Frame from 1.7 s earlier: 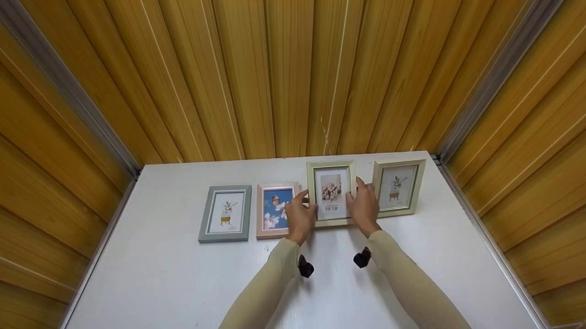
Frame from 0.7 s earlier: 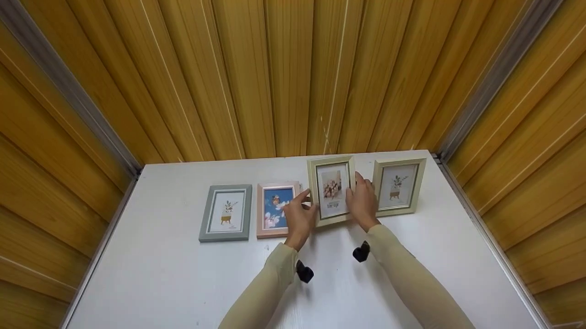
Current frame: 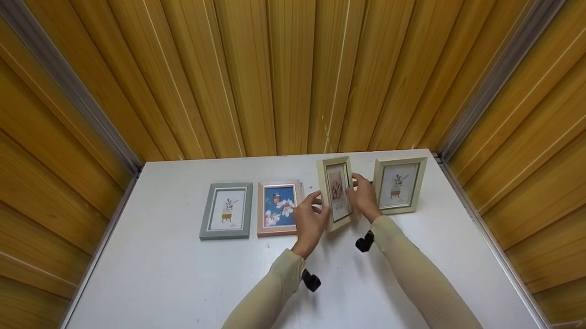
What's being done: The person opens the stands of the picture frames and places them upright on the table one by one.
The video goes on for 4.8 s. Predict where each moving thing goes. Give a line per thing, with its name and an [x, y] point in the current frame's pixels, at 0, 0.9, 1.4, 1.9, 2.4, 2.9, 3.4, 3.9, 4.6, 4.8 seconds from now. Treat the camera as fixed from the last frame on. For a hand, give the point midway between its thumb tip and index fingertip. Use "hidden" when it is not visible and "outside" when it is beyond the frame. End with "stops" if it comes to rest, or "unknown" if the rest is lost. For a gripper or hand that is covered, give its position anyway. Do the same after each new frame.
left hand: [329, 202] [336, 200] [335, 201] [338, 205] [336, 203] [337, 202] [338, 201] [338, 201] [347, 198] [349, 200]
right hand: [353, 184] [353, 184] [352, 185] [353, 186] [354, 177] [339, 159] [325, 161] [325, 162] [332, 157] [335, 157]

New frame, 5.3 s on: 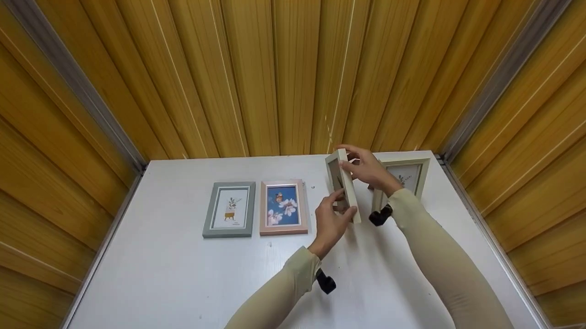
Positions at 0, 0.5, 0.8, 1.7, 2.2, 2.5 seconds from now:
left hand: [356, 201] [357, 205] [357, 206] [337, 203] [336, 203] unknown

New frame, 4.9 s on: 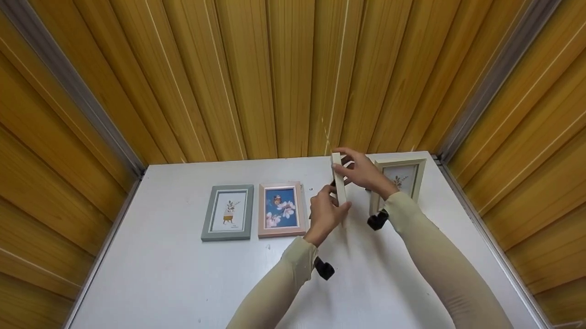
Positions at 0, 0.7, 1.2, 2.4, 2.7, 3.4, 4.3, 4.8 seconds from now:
left hand: [350, 201] [340, 201] [336, 201] [323, 194] [319, 191] [322, 189] [324, 190] [323, 196]
right hand: [337, 161] [351, 170] [360, 178] [363, 184] [363, 185] [364, 185] [363, 188] [362, 192]

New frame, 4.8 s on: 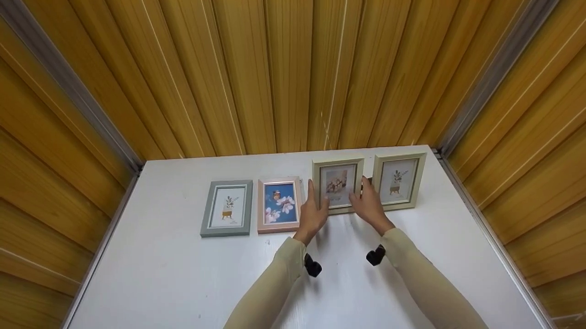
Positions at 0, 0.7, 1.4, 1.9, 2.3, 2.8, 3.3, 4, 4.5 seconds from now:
left hand: [323, 191] [326, 193] [327, 192] [327, 192] [325, 190] [316, 190] [302, 197] [285, 203] [276, 204]
right hand: [362, 186] [367, 190] [366, 189] [366, 189] [367, 187] [367, 187] [364, 190] [344, 198] [320, 204]

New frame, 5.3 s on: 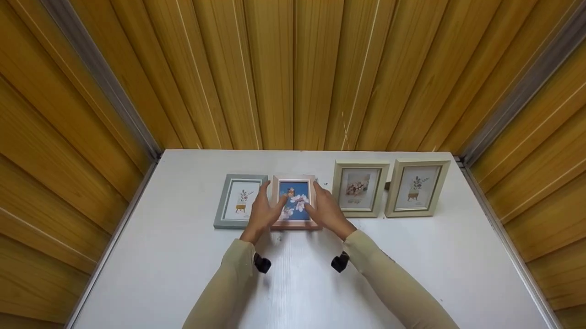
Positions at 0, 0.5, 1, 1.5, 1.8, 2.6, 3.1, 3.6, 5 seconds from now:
left hand: [282, 190] [285, 189] [283, 191] [286, 202] [286, 203] [284, 196] [280, 194] [278, 195] [273, 200]

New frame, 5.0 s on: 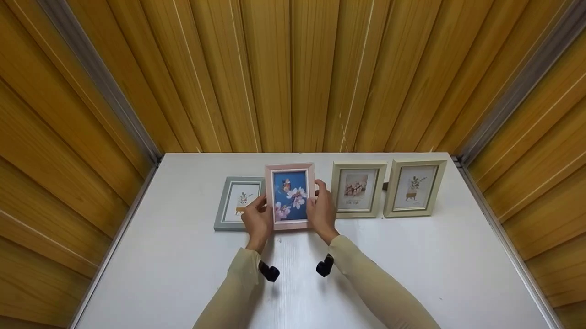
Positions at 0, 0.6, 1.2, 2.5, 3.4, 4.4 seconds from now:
pink picture frame with blue blossom photo: [290, 196] [291, 193] [295, 193] [295, 192] [292, 186] [298, 188]
left hand: [273, 202] [277, 199] [283, 201] [286, 204] [286, 202] [292, 200]
right hand: [317, 192] [315, 186] [317, 187] [316, 185] [308, 167] [285, 162]

